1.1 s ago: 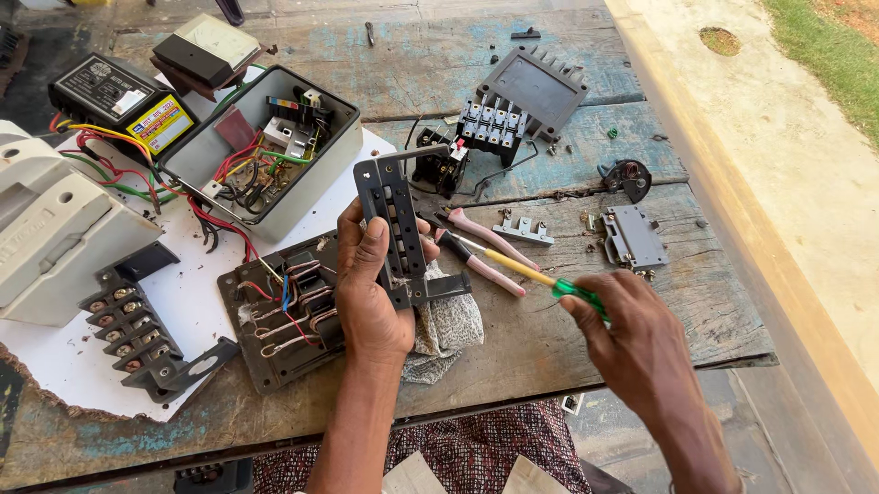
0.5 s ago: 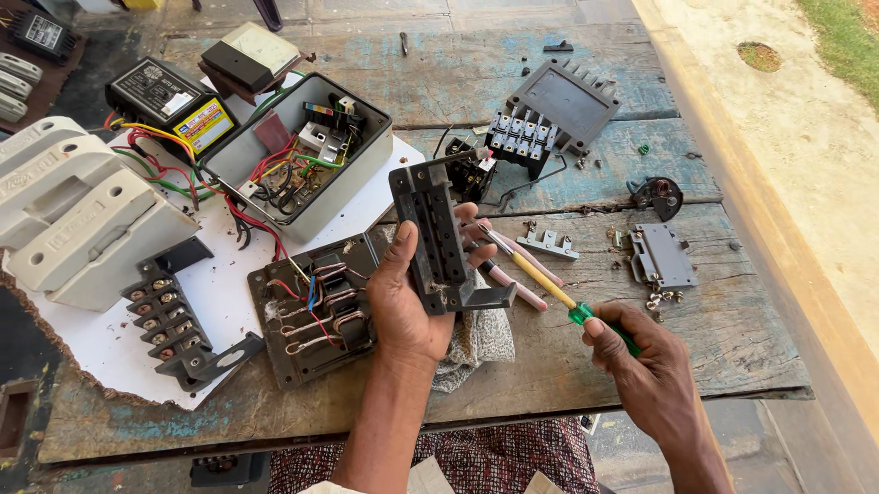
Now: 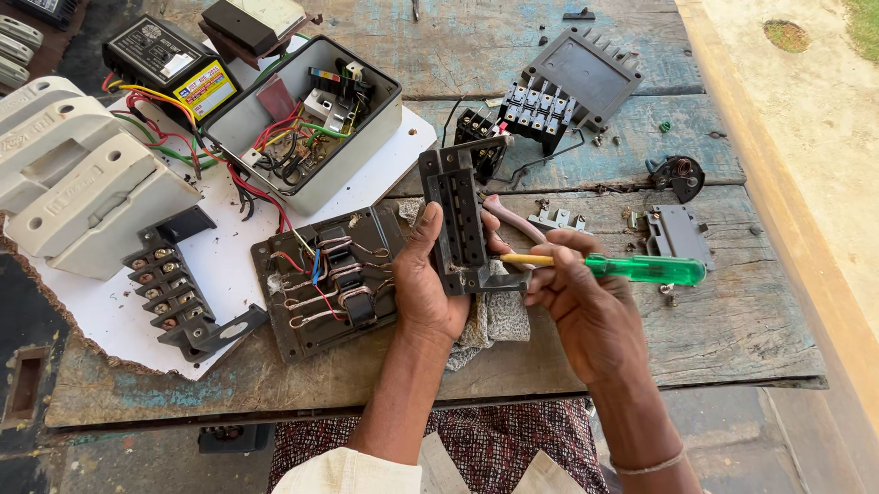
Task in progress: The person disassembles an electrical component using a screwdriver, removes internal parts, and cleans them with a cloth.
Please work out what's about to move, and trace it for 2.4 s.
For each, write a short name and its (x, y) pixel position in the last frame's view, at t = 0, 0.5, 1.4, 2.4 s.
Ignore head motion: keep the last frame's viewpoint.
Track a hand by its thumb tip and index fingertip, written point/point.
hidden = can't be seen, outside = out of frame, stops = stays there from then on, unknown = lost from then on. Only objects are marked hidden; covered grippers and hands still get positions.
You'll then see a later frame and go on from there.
green-handled screwdriver: (597, 265) (628, 288) (607, 308) (600, 292)
right hand: (567, 255)/(551, 242) (571, 282)/(558, 278) (550, 288)/(547, 277) (546, 271)/(543, 263)

